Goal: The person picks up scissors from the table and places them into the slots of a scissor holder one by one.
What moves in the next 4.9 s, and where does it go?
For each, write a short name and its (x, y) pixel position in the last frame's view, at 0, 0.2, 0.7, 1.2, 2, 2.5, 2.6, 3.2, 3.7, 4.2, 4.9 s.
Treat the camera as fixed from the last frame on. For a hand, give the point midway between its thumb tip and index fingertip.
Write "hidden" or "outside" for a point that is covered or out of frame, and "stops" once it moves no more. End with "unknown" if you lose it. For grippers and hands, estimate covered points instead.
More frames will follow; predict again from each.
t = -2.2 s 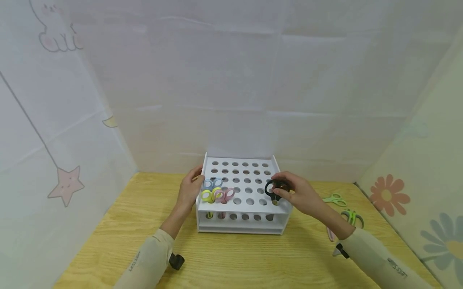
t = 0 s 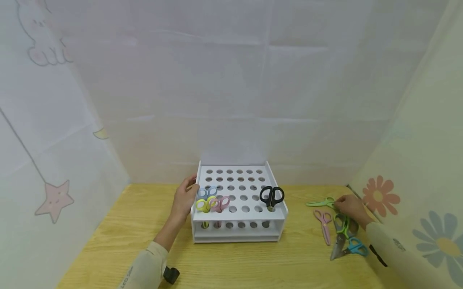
small light green scissors: (323, 203) (323, 204) (327, 199) (333, 192) (313, 173) (290, 174) (287, 175) (277, 178) (272, 186) (268, 192) (266, 193)
right hand: (343, 205) (344, 206) (348, 198) (349, 186) (332, 169) (308, 167) (303, 166) (286, 169) (279, 182) (277, 187) (281, 186)

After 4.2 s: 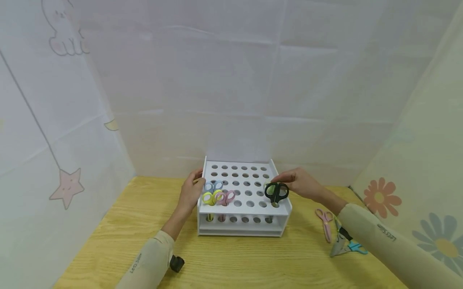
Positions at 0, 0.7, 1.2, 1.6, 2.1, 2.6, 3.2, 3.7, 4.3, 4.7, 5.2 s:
small pink scissors: (326, 222) (326, 222) (326, 222) (326, 222) (326, 222) (326, 224) (325, 223) (318, 209) (318, 199) (306, 195) (282, 189)
right hand: (282, 184) (285, 183) (308, 188) (324, 197) (330, 213) (328, 215) (324, 209) (321, 192) (324, 181) (313, 178) (293, 177)

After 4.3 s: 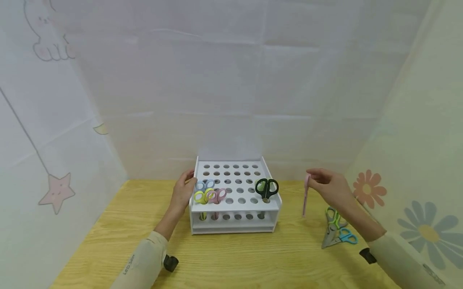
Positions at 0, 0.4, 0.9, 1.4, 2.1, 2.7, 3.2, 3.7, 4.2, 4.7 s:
small pink scissors: (306, 193) (294, 189) (271, 185) (258, 185) (255, 195) stops
right hand: (312, 176) (301, 173) (281, 173) (266, 177) (264, 189) (263, 195) (264, 198) (279, 207) (316, 199) (334, 202)

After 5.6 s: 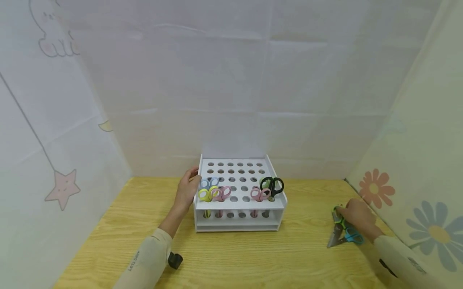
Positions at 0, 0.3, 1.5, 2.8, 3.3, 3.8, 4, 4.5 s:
large green and gray scissors: (339, 222) (340, 222) (330, 204) (303, 177) (273, 167) (246, 171) (241, 176) (236, 182)
right hand: (350, 216) (350, 215) (339, 185) (321, 156) (297, 147) (265, 153) (256, 158) (247, 168)

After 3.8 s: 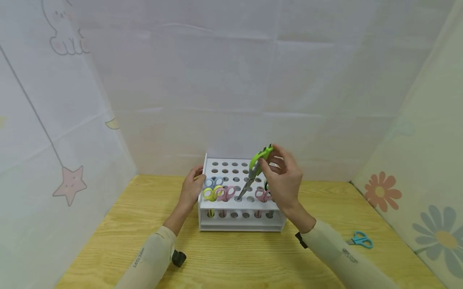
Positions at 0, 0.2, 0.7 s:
large green and gray scissors: (254, 171) (248, 176) (241, 183)
right hand: (271, 153) (261, 159) (251, 168)

